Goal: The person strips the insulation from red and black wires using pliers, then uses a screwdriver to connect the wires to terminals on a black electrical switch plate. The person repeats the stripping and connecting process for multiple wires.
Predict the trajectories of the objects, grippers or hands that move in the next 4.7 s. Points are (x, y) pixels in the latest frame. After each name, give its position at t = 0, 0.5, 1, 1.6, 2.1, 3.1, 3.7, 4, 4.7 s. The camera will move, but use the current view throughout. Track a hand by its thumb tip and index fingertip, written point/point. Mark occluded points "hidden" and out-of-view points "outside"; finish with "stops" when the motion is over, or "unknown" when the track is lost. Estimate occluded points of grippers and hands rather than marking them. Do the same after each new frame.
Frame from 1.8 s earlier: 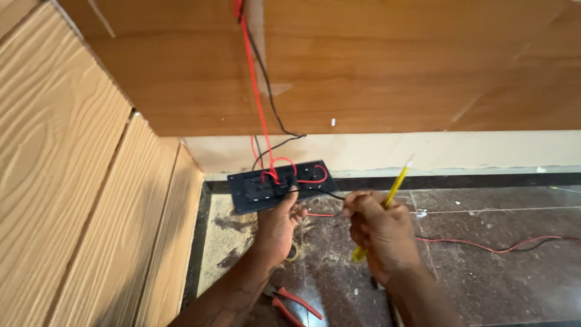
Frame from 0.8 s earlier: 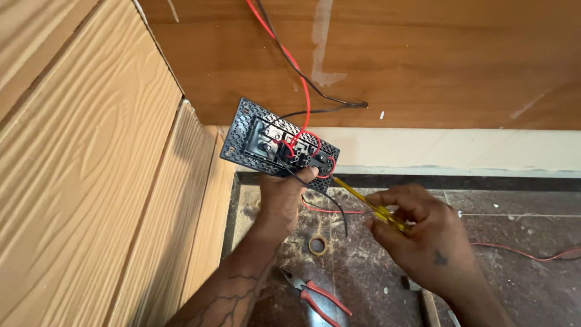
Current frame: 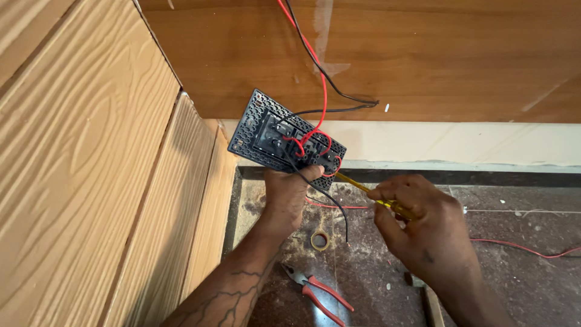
black electrical switch plate: (287, 142) (292, 143) (291, 143) (290, 144) (292, 145) (305, 148) (331, 156) (333, 154) (336, 150)
yellow screwdriver: (374, 194) (378, 194) (382, 193) (378, 191) (381, 193) (377, 174) (384, 173) (384, 167) (375, 167)
short black wire: (325, 193) (326, 196) (328, 196) (329, 197) (331, 198) (351, 175) (362, 157) (371, 161) (364, 160)
left hand: (321, 170)/(311, 149) (326, 174)/(316, 150) (325, 173)/(314, 151) (324, 173)/(315, 153) (325, 174)/(317, 155) (335, 178)/(332, 165) (350, 190)/(354, 177) (352, 192)/(355, 176) (349, 196)/(357, 171)
right hand: (377, 206)/(376, 197) (379, 202)/(388, 196) (376, 196)/(380, 186) (384, 195)/(393, 199) (377, 189)/(390, 181) (360, 200)/(362, 203) (362, 188)/(363, 187) (367, 185)/(368, 185) (365, 185)/(367, 182)

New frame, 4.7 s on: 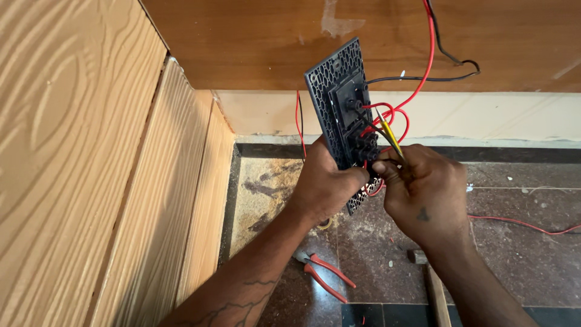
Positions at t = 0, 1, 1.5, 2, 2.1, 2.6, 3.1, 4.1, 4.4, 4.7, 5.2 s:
black electrical switch plate: (348, 123) (346, 153) (344, 156) (314, 137) (298, 126) (275, 107) (268, 102) (277, 99) stops
yellow screwdriver: (393, 142) (363, 159) (358, 169) (405, 160) (416, 157) (407, 170) (398, 168) (376, 174) (381, 174) (390, 170) (376, 170)
short black wire: (381, 134) (345, 157) (338, 170) (335, 142) (320, 140) (303, 129) (298, 126) (303, 129) (302, 133) stops
left hand: (362, 174)/(372, 146) (356, 156)/(359, 151) (358, 153)/(359, 151) (339, 137)/(335, 114) (325, 134)/(318, 116) (304, 127)/(298, 101) (299, 131)/(296, 97) (307, 132)/(304, 106) (307, 134)/(307, 103) (312, 136)/(312, 105) (307, 133)/(307, 104)
right hand: (381, 162)/(384, 159) (361, 185)/(378, 196) (349, 193)/(363, 198) (415, 190)/(404, 161) (425, 186)/(414, 151) (402, 176)/(415, 165) (397, 173)/(411, 159) (382, 181)/(393, 185) (385, 187)/(396, 175) (390, 180)/(402, 170) (376, 182)/(400, 174)

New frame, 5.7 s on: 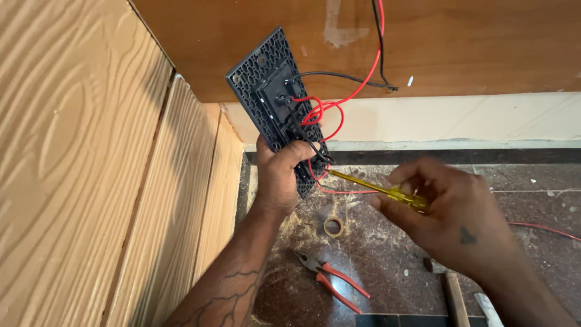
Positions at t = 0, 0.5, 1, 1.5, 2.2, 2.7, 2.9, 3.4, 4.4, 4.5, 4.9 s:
black electrical switch plate: (281, 111) (281, 109) (282, 118) (283, 120) (281, 125) (292, 125) (288, 126) (283, 128) (273, 128) (273, 127) (279, 127)
yellow screwdriver: (378, 189) (372, 184) (349, 196) (340, 199) (343, 203) (356, 197) (386, 186) (381, 184) (375, 182) (374, 182) (369, 181)
short black wire: (310, 144) (314, 150) (314, 160) (313, 169) (312, 167) (322, 165) hidden hidden hidden hidden hidden
left hand: (309, 149)/(310, 123) (300, 148)/(302, 127) (288, 150)/(304, 127) (287, 150)/(302, 126) (285, 151)/(311, 116) (297, 153)/(323, 119) (291, 151)/(321, 116) (289, 152)/(314, 106) (280, 152)/(306, 106) (278, 151)/(306, 105) (281, 154)/(310, 112)
right hand: (378, 201)/(399, 193) (374, 195)/(392, 186) (357, 206)/(366, 210) (355, 213)/(360, 224) (350, 217)/(359, 220) (363, 201)/(370, 214) (387, 191)/(399, 186) (376, 193)/(386, 181) (377, 190)/(381, 177) (375, 191)/(380, 179) (380, 197)/(384, 187)

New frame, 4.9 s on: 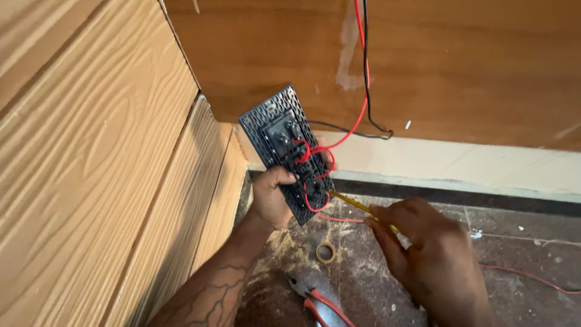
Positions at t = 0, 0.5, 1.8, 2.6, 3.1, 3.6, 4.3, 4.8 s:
black electrical switch plate: (289, 153) (287, 149) (313, 154) (319, 169) (318, 170) (320, 171) (316, 172) (272, 141)
yellow screwdriver: (365, 209) (364, 209) (444, 174) (415, 174) (398, 186) (397, 182) (381, 175) (376, 212)
short black wire: hidden hidden (297, 161) (277, 165) (279, 170) (287, 174) hidden hidden
long black wire: (369, 98) (369, 98) (369, 98) (401, 122) (391, 123) (395, 126) (394, 122) (363, 95)
left hand: (288, 177)/(317, 142) (289, 174)/(315, 141) (306, 171)/(348, 142) (299, 169)/(346, 148) (298, 171)/(347, 155) (303, 175)/(348, 162) (303, 176)/(348, 150) (278, 156)/(304, 121)
right hand: (373, 224)/(377, 216) (371, 216)/(376, 209) (413, 181)/(443, 150) (368, 198)/(364, 195) (359, 204)/(355, 195) (355, 206)/(352, 197) (347, 202)/(344, 195) (384, 240)/(372, 209)

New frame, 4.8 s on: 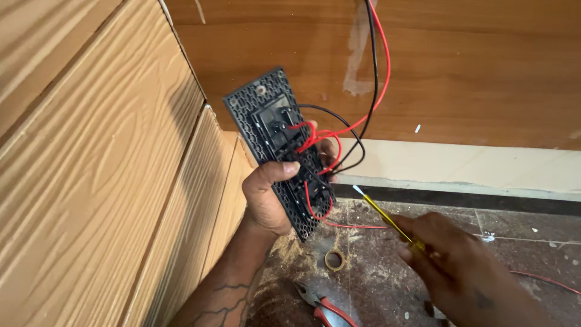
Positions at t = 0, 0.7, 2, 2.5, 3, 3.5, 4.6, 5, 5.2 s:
black electrical switch plate: (281, 152) (277, 151) (284, 148) (285, 149) (286, 151) (284, 148) (311, 159) (286, 147) (297, 150)
yellow screwdriver: (390, 221) (389, 219) (379, 222) (374, 220) (350, 224) (341, 225) (354, 237) (360, 227) (362, 231)
short black wire: hidden (309, 174) (325, 201) (325, 204) (318, 212) (319, 213) (335, 230) (329, 216) (331, 222)
long black wire: (373, 102) (371, 106) (388, 102) (388, 101) (382, 102) (379, 103) (382, 107) (380, 100) (385, 107)
left hand: (289, 167)/(313, 130) (288, 168)/(310, 127) (296, 184)/(316, 128) (294, 185)/(318, 128) (289, 187)/(321, 133) (287, 191)/(317, 130) (311, 204)/(343, 143) (299, 192)/(328, 134) (302, 197)/(330, 137)
right hand: (399, 250)/(386, 218) (392, 228)/(404, 212) (379, 238)/(403, 221) (390, 234)/(396, 232) (366, 245)/(367, 254) (353, 238)/(355, 244) (372, 246)/(367, 261) (367, 248)/(379, 237) (371, 244)/(374, 238)

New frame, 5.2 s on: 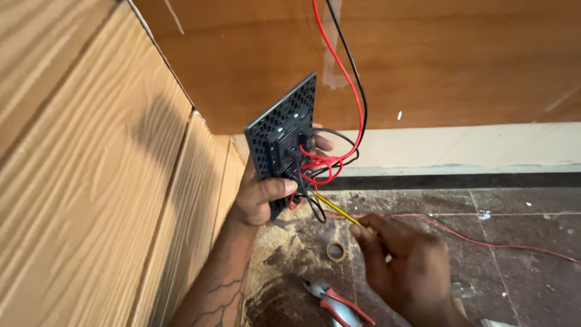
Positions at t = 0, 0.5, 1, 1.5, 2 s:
black electrical switch plate: (283, 147) (281, 147) (265, 152) (315, 161) (294, 160)
yellow screwdriver: (349, 217) (340, 214) (369, 202) (377, 241) (386, 279)
long black wire: (363, 98) (360, 103) (343, 106) (324, 56) (299, 87)
left hand: (286, 189)/(309, 131) (285, 189)/(306, 134) (272, 175)/(291, 127) (321, 198)/(335, 182) (354, 260)/(354, 237)
right hand: (357, 228)/(361, 222) (356, 224)/(361, 225) (391, 211)/(388, 212) (386, 243)/(391, 244) (369, 271)/(373, 272)

